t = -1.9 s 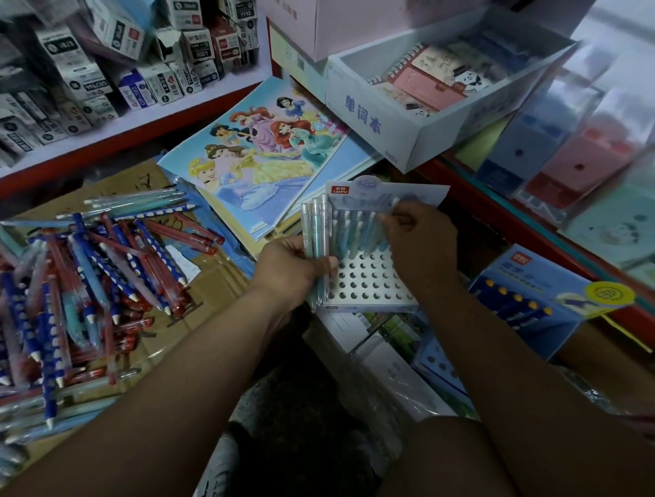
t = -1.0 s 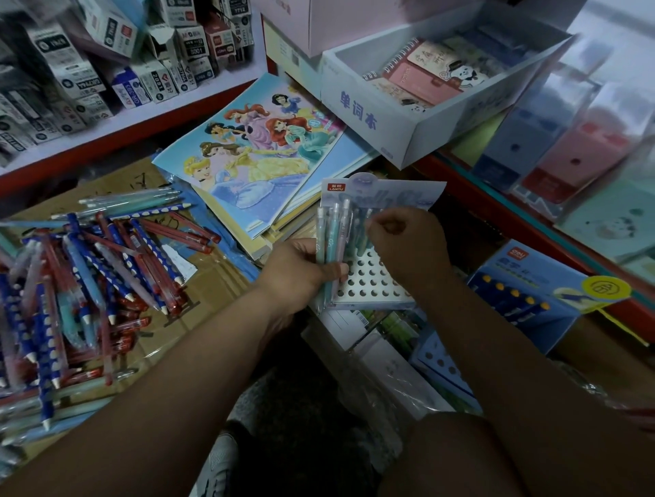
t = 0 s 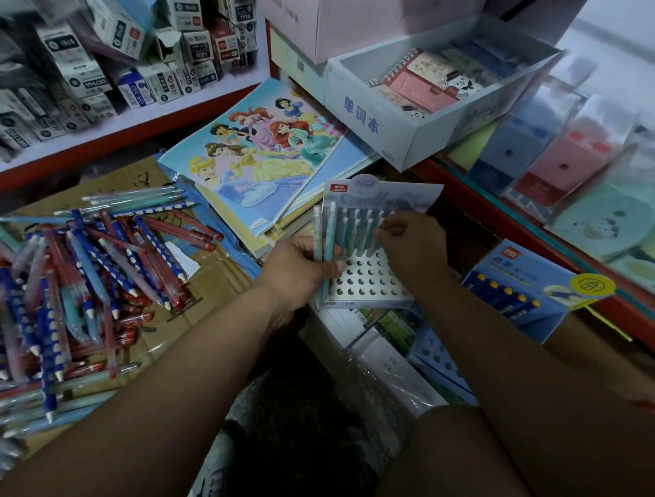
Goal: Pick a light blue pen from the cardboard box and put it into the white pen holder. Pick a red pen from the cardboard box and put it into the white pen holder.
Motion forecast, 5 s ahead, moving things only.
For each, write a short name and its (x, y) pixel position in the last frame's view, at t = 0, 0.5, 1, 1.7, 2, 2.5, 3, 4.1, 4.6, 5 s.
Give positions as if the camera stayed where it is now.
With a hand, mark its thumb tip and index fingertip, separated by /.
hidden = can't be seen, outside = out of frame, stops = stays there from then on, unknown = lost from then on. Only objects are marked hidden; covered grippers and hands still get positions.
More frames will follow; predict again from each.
small bunch of pastel pens: (323, 251) (336, 259) hidden hidden hidden hidden hidden hidden hidden hidden
light teal pen: hidden (343, 252) (401, 229) (396, 234) (397, 234) (397, 233) (397, 233) hidden hidden hidden
light blue pen: hidden hidden (320, 253) (339, 245) (352, 248) (409, 224) (404, 238) hidden hidden hidden
left hand: (344, 266)/(342, 254) (352, 280)/(351, 269) (343, 269)/(327, 255) (344, 260)/(337, 255) (351, 265)/(348, 261) (333, 277)/(334, 224) (338, 283)/(329, 219) (138, 299)/(144, 302) outside/(4, 369) (6, 347)/(17, 353)
right hand: (381, 228)/(382, 227) (352, 228)/(353, 225) (413, 211)/(414, 210) (397, 238)/(398, 237) (361, 240)/(364, 235) (415, 208)/(414, 211) (400, 229)/(401, 231) (236, 300)/(238, 299) (151, 304)/(179, 296) (167, 302)/(182, 304)

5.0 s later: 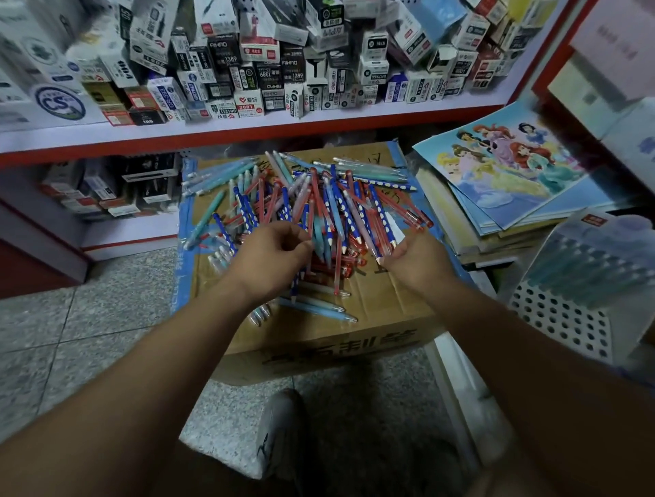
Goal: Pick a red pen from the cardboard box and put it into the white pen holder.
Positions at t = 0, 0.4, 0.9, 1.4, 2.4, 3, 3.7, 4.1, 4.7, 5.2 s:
red pen: (377, 230) (393, 221) (363, 231) (351, 231) (361, 229) hidden hidden hidden hidden hidden
red pen: hidden (411, 212) (411, 212) (409, 212) (437, 205) hidden hidden hidden hidden hidden
bunch of red pens: hidden hidden hidden hidden hidden (369, 245) (364, 234) (382, 239) (361, 238) (364, 232)
red pen: hidden hidden hidden hidden (400, 202) (397, 209) (412, 204) (394, 244) hidden hidden
red pen: hidden hidden hidden hidden hidden hidden hidden hidden (395, 208) (423, 202)
left hand: (310, 238)/(312, 245) (331, 240)/(332, 247) (375, 234)/(382, 246) (359, 237)/(366, 234) (371, 237)/(378, 234) (376, 254)/(384, 250) (370, 242)/(376, 241) (385, 253)/(395, 251) (367, 247)/(373, 241) (369, 242)/(378, 237)
right hand: (385, 257)/(396, 264) (414, 239)/(419, 254) (388, 267)/(399, 267) (431, 226)/(429, 218) (447, 194)/(451, 196) (417, 228)/(420, 228) (433, 202)/(435, 202) (405, 198)/(405, 198) (411, 223)/(416, 219) (432, 197)/(440, 197)

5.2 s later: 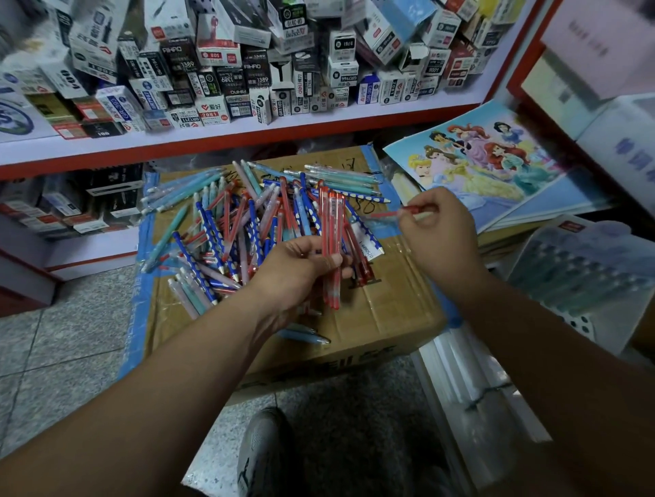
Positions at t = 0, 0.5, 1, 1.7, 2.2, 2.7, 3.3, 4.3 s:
bunch of red pens: (332, 249) (349, 264) (314, 258) (315, 258) (349, 260) (652, 336) outside outside
red pen: (394, 213) (358, 260) hidden hidden hidden hidden hidden hidden
red pen: hidden hidden (353, 250) (362, 247) (403, 261) hidden hidden outside
left hand: (337, 260)/(347, 253) (352, 274)/(366, 271) (323, 270)/(328, 261) (322, 271)/(327, 259) (358, 276)/(366, 268) outside outside outside
right hand: (402, 208)/(411, 207) (353, 223)/(364, 219) (355, 281)/(368, 270) (372, 271)/(381, 267) (429, 263)/(436, 264) outside unknown

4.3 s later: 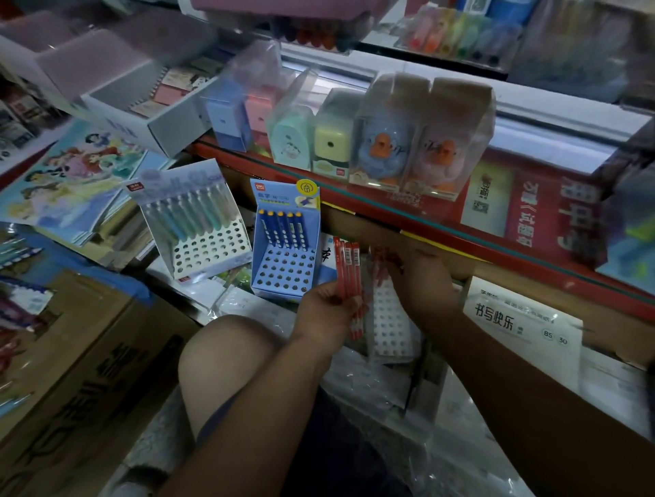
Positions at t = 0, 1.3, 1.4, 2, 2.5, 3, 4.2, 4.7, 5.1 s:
red pen: hidden hidden hidden hidden hidden hidden (386, 279) (404, 267) (385, 270)
left hand: (358, 299)/(368, 289) (372, 298)/(375, 288) (374, 299)/(376, 288) (372, 299)/(374, 288) (366, 300)/(372, 289) (368, 300)/(371, 289) (366, 306)/(378, 299) (356, 298)/(358, 295) (356, 308)/(363, 299)
right hand: (389, 256)/(389, 245) (407, 251)/(409, 246) (408, 250)/(410, 247) (398, 259)/(400, 249) (413, 243)/(419, 236) (414, 262)/(416, 255) (400, 250)/(403, 243) (430, 246)/(436, 237) (393, 264)/(390, 256)

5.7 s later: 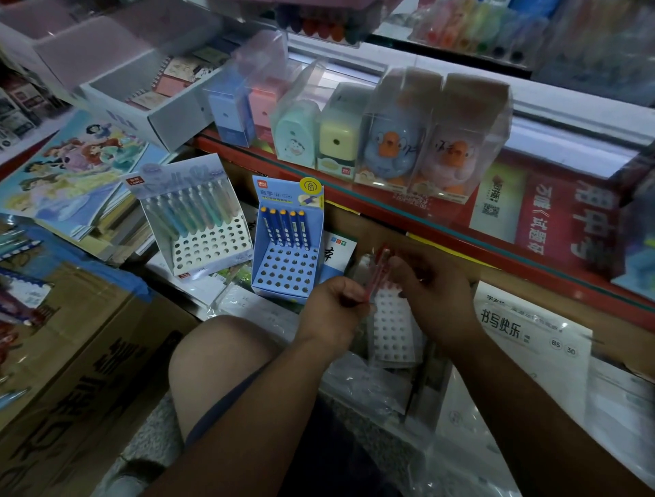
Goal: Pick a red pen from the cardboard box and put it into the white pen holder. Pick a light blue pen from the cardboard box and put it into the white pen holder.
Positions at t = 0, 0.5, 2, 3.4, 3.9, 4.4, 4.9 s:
red pen: (377, 277) (413, 269) hidden hidden hidden hidden hidden
light blue pen: hidden hidden outside outside (1, 395) outside outside
left hand: (370, 309)/(365, 301) (386, 323)/(368, 297) (334, 280)/(336, 280) outside outside outside outside
right hand: (396, 258)/(392, 251) (427, 260)/(426, 252) (358, 286)/(356, 272) outside outside outside outside

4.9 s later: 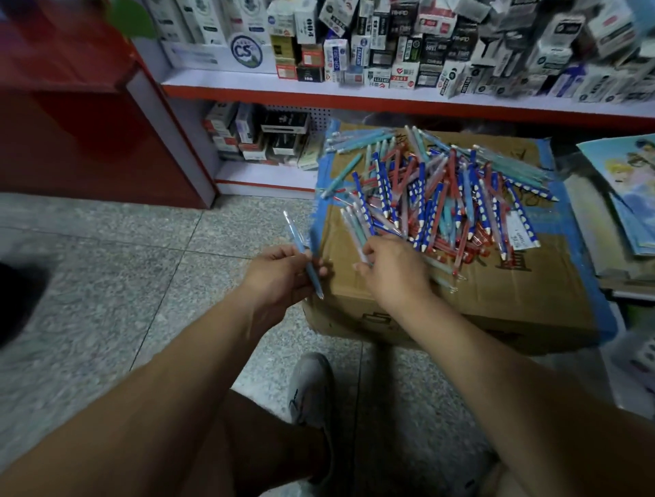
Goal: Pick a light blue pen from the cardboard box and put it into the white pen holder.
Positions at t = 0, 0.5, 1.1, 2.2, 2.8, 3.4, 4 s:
light blue pen: (304, 256) (317, 256) (312, 250) hidden hidden hidden hidden
pale pink pen: (354, 236) (344, 237) (317, 248) hidden hidden hidden hidden
light teal pen: (360, 231) (360, 231) (360, 231) (332, 246) hidden hidden hidden
bunch of pastel pens: hidden hidden hidden (315, 243) (314, 248) (325, 243) (345, 248)
pale pink pen: hidden hidden (355, 223) (355, 223) (360, 233) (343, 246) hidden
pale green pen: hidden (432, 276) (432, 276) (432, 276) (432, 276) (432, 276) (400, 251)
left hand: (310, 256)/(312, 259) (324, 264)/(319, 255) (323, 257)/(327, 255) (328, 250)/(328, 242) (327, 257)/(330, 251) (339, 249)/(344, 242) (361, 260)/(362, 254)
right hand: (352, 262)/(364, 253) (358, 259)/(367, 269) (343, 258)/(349, 264) (336, 266)/(337, 269) (372, 254)/(377, 248) (348, 261)/(346, 256) (411, 266)/(410, 259)

